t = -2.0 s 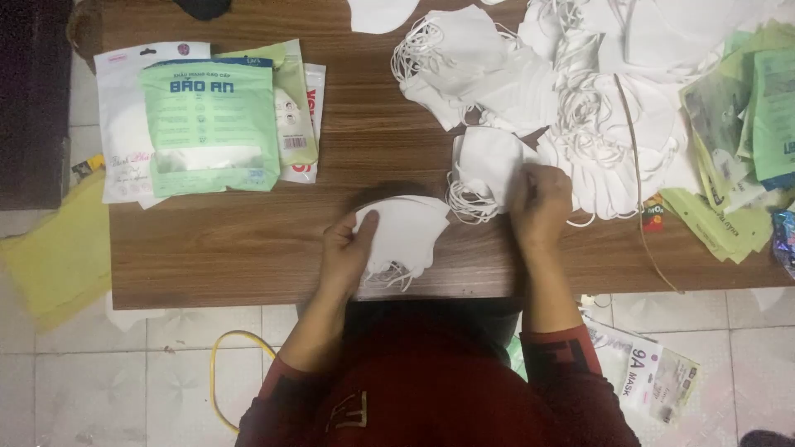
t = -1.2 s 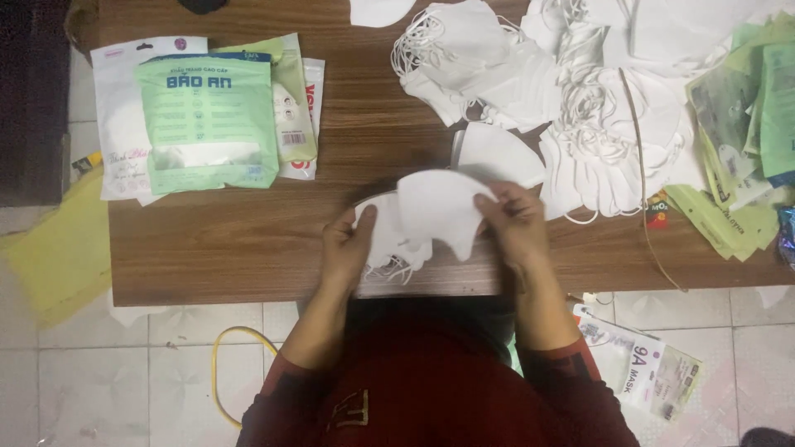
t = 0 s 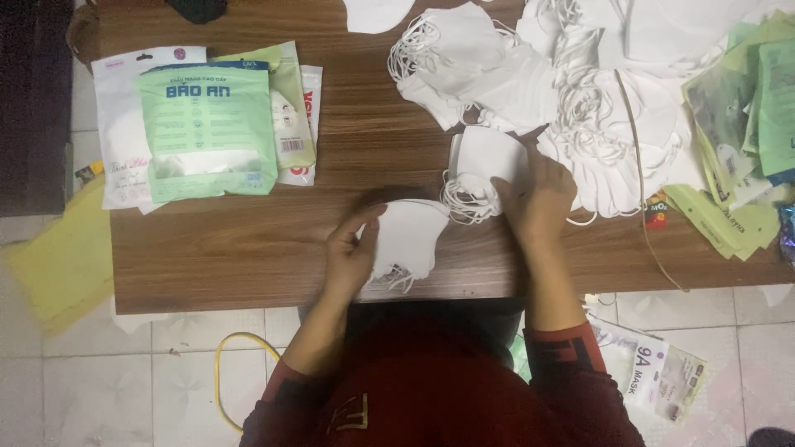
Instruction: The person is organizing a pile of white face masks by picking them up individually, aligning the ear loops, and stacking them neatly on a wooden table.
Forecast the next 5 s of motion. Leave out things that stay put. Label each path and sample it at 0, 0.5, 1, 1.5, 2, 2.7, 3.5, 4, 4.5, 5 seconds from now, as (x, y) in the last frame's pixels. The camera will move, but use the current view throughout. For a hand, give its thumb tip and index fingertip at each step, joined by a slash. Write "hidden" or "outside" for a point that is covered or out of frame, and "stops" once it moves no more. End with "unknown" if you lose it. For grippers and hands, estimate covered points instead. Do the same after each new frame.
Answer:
stack of white face masks: (406, 238) (389, 232) (403, 240) (401, 241) (399, 236) (402, 242) (404, 241) (392, 217) (393, 204) (393, 204)
white face mask: (407, 235) (390, 226) hidden hidden hidden hidden hidden hidden hidden hidden
white face mask: (491, 159) (458, 200) (406, 235) (403, 234) (401, 227) hidden hidden hidden hidden hidden
white face mask: hidden (501, 157) (501, 157) (493, 164) (488, 180) (404, 238) (408, 237) (395, 211) hidden hidden
white face mask: hidden hidden hidden hidden hidden (495, 166) (491, 162) (469, 199) (409, 228) (406, 228)
left hand: (375, 221)/(384, 208) (360, 214)/(367, 203) (374, 218)/(380, 212) (373, 216)/(381, 211) (366, 211)/(377, 207) (377, 217)/(388, 225) (378, 216)/(387, 218) (370, 190)/(375, 177) (397, 217)/(372, 182) (375, 215)/(383, 206)
right hand: (490, 183)/(527, 143) (495, 188)/(504, 179) (455, 203)/(461, 191) (497, 183)/(532, 148) (523, 175)/(534, 171) (432, 217)/(436, 205) (495, 185)/(527, 140) (493, 192)/(503, 181) (419, 223)/(424, 210) (487, 177)/(524, 138)

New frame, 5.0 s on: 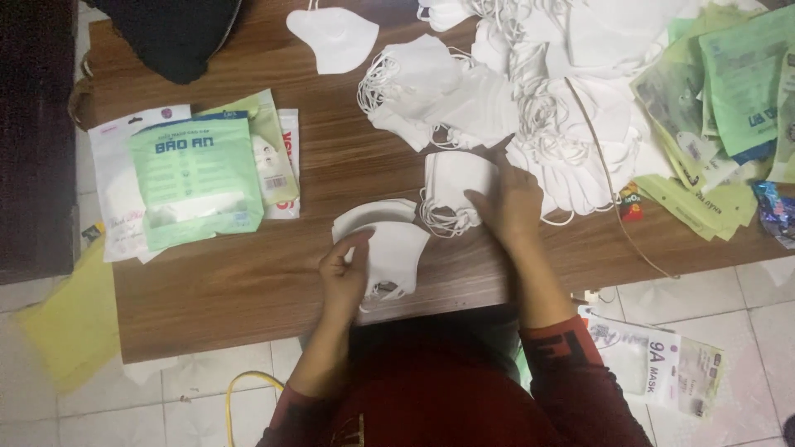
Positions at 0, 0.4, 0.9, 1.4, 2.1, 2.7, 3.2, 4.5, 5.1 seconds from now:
white face mask: (394, 252) (386, 242) (386, 242) (380, 241) hidden hidden hidden hidden hidden
white face mask: (462, 181) (465, 184) (464, 184) (440, 224) (394, 255) (390, 250) hidden hidden hidden
white face mask: hidden hidden hidden (464, 176) (464, 176) (460, 186) (404, 252) (379, 244) (385, 246)
left hand: (363, 242)/(370, 233) (364, 241)/(363, 227) (367, 243)/(369, 234) (356, 236)/(363, 232) (367, 243)/(369, 240) (359, 241)/(364, 238) (359, 241)/(371, 242) (350, 227)/(353, 221) (353, 241)/(365, 238)
right hand: (467, 197)/(496, 157) (482, 189)/(488, 180) (493, 188)/(494, 176) (463, 201)/(464, 200) (468, 194)/(493, 163) (481, 188)/(486, 182) (418, 231)/(420, 217) (469, 200)/(486, 172) (467, 200)/(485, 181)

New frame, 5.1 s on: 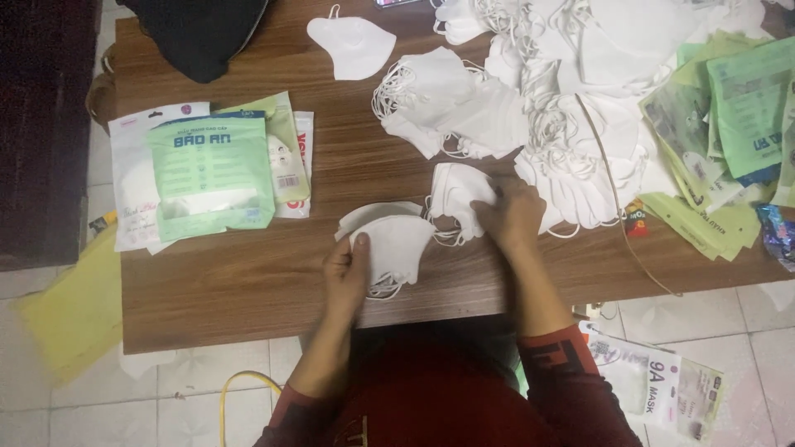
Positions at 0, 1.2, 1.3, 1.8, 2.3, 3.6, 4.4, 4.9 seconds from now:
white face mask: (465, 195) (477, 209) (480, 212) (413, 254) (404, 256) (408, 268) (390, 253) (385, 249)
white face mask: hidden hidden hidden (470, 204) (470, 204) (470, 204) (463, 208) (454, 233)
left hand: (361, 241)/(373, 239) (370, 242)/(380, 244) (370, 241)/(380, 243) (367, 239)/(383, 245) (373, 246)/(385, 245) (384, 251)/(385, 249) (362, 242)/(365, 239) (360, 238)/(374, 238)
right hand: (474, 207)/(492, 190) (490, 211)/(503, 199) (491, 212)/(505, 197) (427, 246)/(436, 223) (411, 252)/(421, 227) (418, 252)/(420, 241) (477, 219)/(487, 205) (469, 224)/(482, 204)

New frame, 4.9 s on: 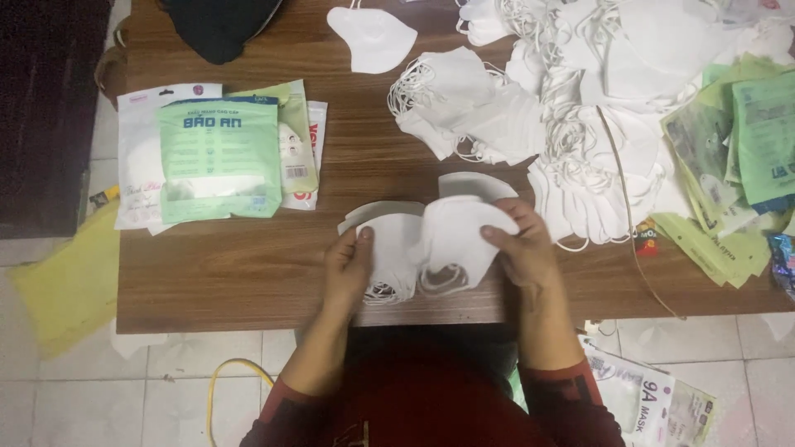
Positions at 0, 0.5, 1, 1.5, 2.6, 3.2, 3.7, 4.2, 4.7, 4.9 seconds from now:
stack of white face masks: (381, 231) (381, 231) (381, 231) (381, 231) (381, 231) (382, 247) (384, 240) (504, 192) (503, 198) (503, 198)
white face mask: (463, 235) (418, 248) (391, 242) hidden hidden hidden hidden hidden hidden hidden
white face mask: (478, 186) (478, 186) (466, 227) (406, 245) hidden hidden hidden hidden hidden hidden
white face mask: hidden hidden (470, 187) (470, 187) (405, 244) (358, 246) (323, 226) (384, 235) (412, 234) (415, 238)
left hand: (365, 233)/(379, 235) (371, 228)/(393, 242) (358, 227)/(375, 232) (370, 234)/(380, 228) (382, 240)/(381, 228) (322, 235)/(325, 226) (289, 225)/(297, 226) (354, 224)/(361, 214) (380, 222)/(391, 214) (383, 225)/(394, 217)
right hand: (479, 227)/(492, 208) (436, 239)/(445, 226) (481, 222)/(493, 206) (443, 219)/(454, 199) (425, 236)/(436, 218) (423, 232)/(435, 213) (393, 245)/(406, 200) (520, 197)/(548, 153) (496, 211)/(519, 169) (492, 214)/(524, 163)

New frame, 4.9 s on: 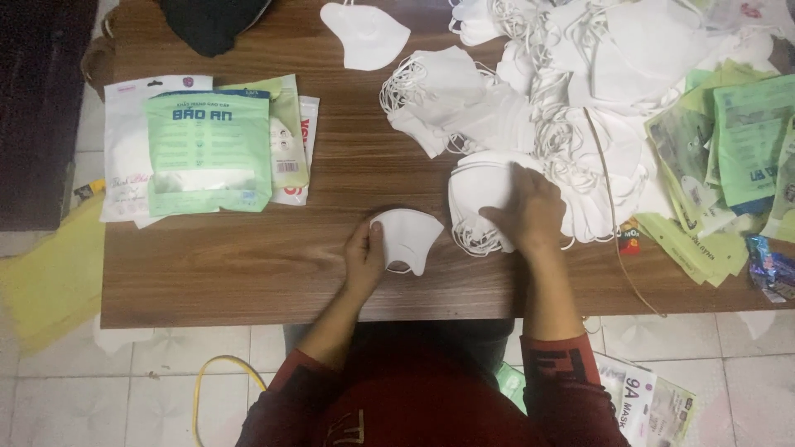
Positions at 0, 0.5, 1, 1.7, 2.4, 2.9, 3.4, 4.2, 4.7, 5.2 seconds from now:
white face mask: (407, 237) (402, 241) (385, 247) (395, 254) (399, 254) (385, 252) (393, 257) stops
white face mask: (488, 192) (487, 192) (430, 241) (404, 248) (405, 245) (388, 243) hidden hidden hidden hidden
white face mask: hidden hidden (489, 201) (489, 201) (490, 193) (432, 250) (401, 251) (403, 252) (396, 249) hidden
white face mask: hidden hidden hidden hidden hidden (489, 200) (489, 200) (488, 187) (460, 235) (402, 253)
left hand: (376, 224)/(387, 216) (371, 226)/(383, 217) (372, 225)/(380, 219) (376, 231)/(386, 230) (372, 231)/(381, 226) (371, 229)/(382, 226) (366, 231)/(383, 235) stops
right hand: (483, 215)/(513, 166) (486, 216)/(506, 179) (437, 246)/(452, 228) (402, 258)/(422, 235) (484, 215)/(526, 171) (463, 236)/(468, 227) (428, 239)/(432, 235) (487, 208)/(518, 176) (491, 228)/(502, 224) (428, 242)/(433, 238)

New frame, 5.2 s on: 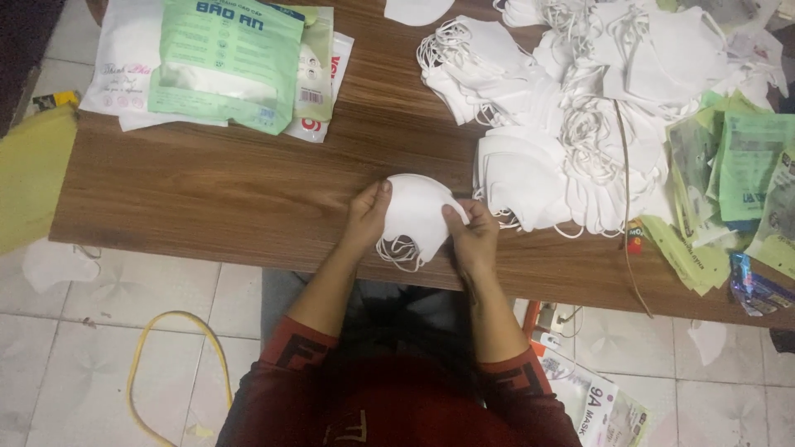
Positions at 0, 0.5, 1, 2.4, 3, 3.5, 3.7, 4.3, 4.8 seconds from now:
white face mask: (523, 184) (523, 184) (520, 185) (432, 221) (433, 221) (430, 216) (413, 212) hidden hidden
white face mask: hidden hidden hidden (523, 168) (520, 177) (524, 184) (467, 213) (419, 224) (431, 223)
left hand: (384, 182)/(401, 191) (390, 186)/(403, 189) (389, 186)/(400, 180) (402, 199)/(408, 184) (404, 199)/(410, 189) (400, 196)/(405, 184) (396, 190)/(404, 182) (410, 204)/(409, 184) (406, 202)/(411, 193)
right hand: (448, 206)/(453, 205) (481, 197)/(488, 187) (514, 193)/(549, 171) (507, 182)/(519, 174) (512, 191)/(548, 170) (533, 181)/(560, 174) (480, 205)/(496, 190) (422, 218)/(443, 199) (500, 185)/(519, 171)

